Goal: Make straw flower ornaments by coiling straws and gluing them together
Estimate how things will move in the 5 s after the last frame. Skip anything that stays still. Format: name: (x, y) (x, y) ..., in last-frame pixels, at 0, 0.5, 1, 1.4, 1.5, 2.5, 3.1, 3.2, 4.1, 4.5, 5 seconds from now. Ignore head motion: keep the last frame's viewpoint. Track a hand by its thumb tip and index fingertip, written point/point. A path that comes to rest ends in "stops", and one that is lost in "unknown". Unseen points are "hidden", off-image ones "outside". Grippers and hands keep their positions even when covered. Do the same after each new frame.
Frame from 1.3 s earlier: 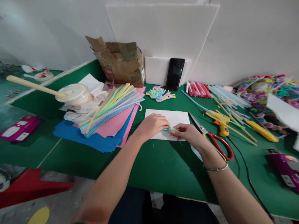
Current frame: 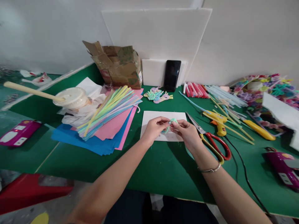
left hand: (170, 123)/(171, 122) (171, 125)/(170, 125) (172, 126)/(172, 121) (172, 125)/(171, 123) (172, 125)/(171, 123) (171, 125)/(168, 120) (172, 124)/(169, 120) (172, 125)/(169, 120) (169, 121)/(167, 119) (167, 120)/(166, 118) (168, 122)/(169, 120)

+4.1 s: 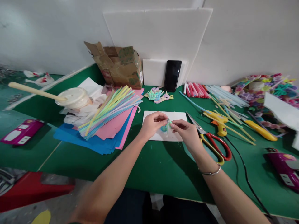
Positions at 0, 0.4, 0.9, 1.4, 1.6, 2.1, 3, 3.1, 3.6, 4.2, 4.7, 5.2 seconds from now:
mint green folded straw piece: (169, 124) (167, 124) (171, 119) (171, 123) (172, 123) (174, 121) (173, 122) (172, 122) (174, 119) (174, 123) stops
left hand: (169, 121)/(167, 119) (167, 120)/(166, 118) (168, 122)/(169, 120) (169, 124)/(170, 123) (169, 125)/(171, 124) (169, 124)/(174, 121) (169, 124)/(170, 124) (168, 124)/(169, 124) (165, 117)/(170, 117) (172, 122)/(170, 122) stops
right hand: (170, 124)/(170, 124) (168, 125)/(168, 124) (172, 123)/(172, 122) (173, 123)/(173, 119) (172, 123)/(172, 122) (179, 119)/(178, 118) (177, 119)/(176, 119) (176, 120)/(175, 120) (179, 118)/(178, 118) (177, 120)/(176, 121) (173, 122)/(173, 120) (174, 121)/(173, 122)

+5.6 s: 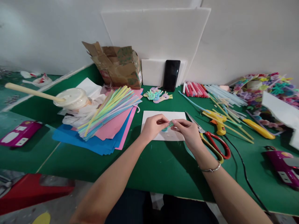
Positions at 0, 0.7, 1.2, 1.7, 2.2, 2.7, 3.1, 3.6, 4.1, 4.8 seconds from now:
mint green folded straw piece: (171, 123) (171, 120) (168, 121) (170, 125) (176, 119) (174, 120) (175, 119) (175, 119) (175, 119) hidden
blue-green straw coil: (164, 129) (164, 129) (164, 129) (164, 129) (164, 129) (165, 127) (166, 127) (163, 128) (166, 128) (169, 121)
left hand: (170, 123)/(169, 124) (170, 121)/(170, 118) (166, 120)/(169, 118) (169, 123)/(172, 119) (157, 123)/(154, 124) (162, 131)/(161, 128) (162, 130)/(161, 128) (160, 123)/(164, 120) (159, 123)/(159, 123) (166, 119)/(166, 119)
right hand: (172, 121)/(172, 122) (177, 118)/(176, 119) (168, 124)/(170, 124) (166, 128)/(168, 128) (174, 121)/(176, 124) (178, 119)/(178, 121) (170, 125)/(168, 125) (166, 128)/(166, 126) (167, 129)/(170, 125) (171, 123)/(172, 121)

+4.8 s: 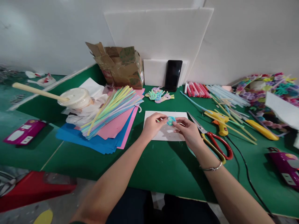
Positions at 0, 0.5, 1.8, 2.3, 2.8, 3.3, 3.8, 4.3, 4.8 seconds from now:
blue-green straw coil: (171, 121) (169, 119) (174, 119) (176, 120) (174, 119) (174, 121) (174, 119) (169, 126) (168, 131)
left hand: (168, 119)/(168, 119) (167, 118)/(166, 118) (170, 120)/(170, 120) (172, 121)/(172, 122) (172, 119)/(170, 119) (171, 121)/(173, 120) (170, 120)/(170, 119) (154, 118)/(156, 116) (157, 121)/(160, 121)
right hand: (173, 123)/(174, 121) (173, 122)/(175, 118) (177, 119)/(176, 117) (181, 117)/(177, 120) (177, 120)/(175, 122) (173, 124)/(176, 117) (177, 119)/(175, 119) (169, 126)/(171, 130) (172, 126)/(174, 131)

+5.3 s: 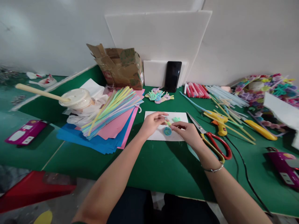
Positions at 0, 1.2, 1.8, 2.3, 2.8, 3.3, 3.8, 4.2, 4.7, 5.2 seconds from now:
long yellow straw: (230, 128) (230, 128) (230, 128) (230, 128) (230, 128) (230, 128) (230, 128) (228, 121) (236, 119) (234, 123)
left hand: (166, 118)/(168, 116) (168, 118)/(168, 119) (168, 118)/(167, 119) (168, 118)/(169, 118) (167, 117)/(168, 118) (165, 119)/(164, 118) (165, 125)/(166, 124) (161, 119)/(161, 120) stops
right hand: (170, 127)/(169, 127) (171, 123)/(170, 125) (169, 125)/(169, 125) (174, 121)/(172, 121) (169, 125)/(168, 126) (173, 121)/(171, 122) (176, 119)/(174, 121) (222, 121)/(221, 122) (233, 118)/(230, 121) (196, 106)/(197, 108)

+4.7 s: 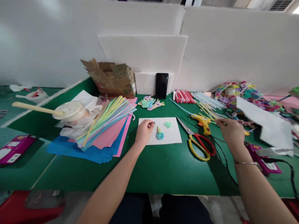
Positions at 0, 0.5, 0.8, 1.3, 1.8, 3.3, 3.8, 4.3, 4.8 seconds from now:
yellow hot glue gun: (204, 123) (204, 123) (204, 123) (202, 121) (202, 121) (175, 124) (176, 125) (172, 128) (171, 128)
long blue straw: (181, 108) (179, 106) (202, 99) hidden hidden hidden hidden hidden hidden
left hand: (153, 124)/(155, 125) (152, 124)/(154, 126) (152, 124)/(154, 125) (150, 123)/(151, 125) (151, 124)/(153, 125) (156, 130)/(156, 131) (157, 130)/(157, 132) (156, 132)/(156, 131) (161, 140)/(160, 131)
right hand: (214, 120)/(213, 122) (185, 111)/(186, 113) (209, 107)/(208, 109) (196, 125)/(203, 130) (200, 127)/(204, 126) (181, 126)/(182, 134) (185, 122)/(181, 133) (180, 125)/(181, 137) (181, 125)/(182, 137)

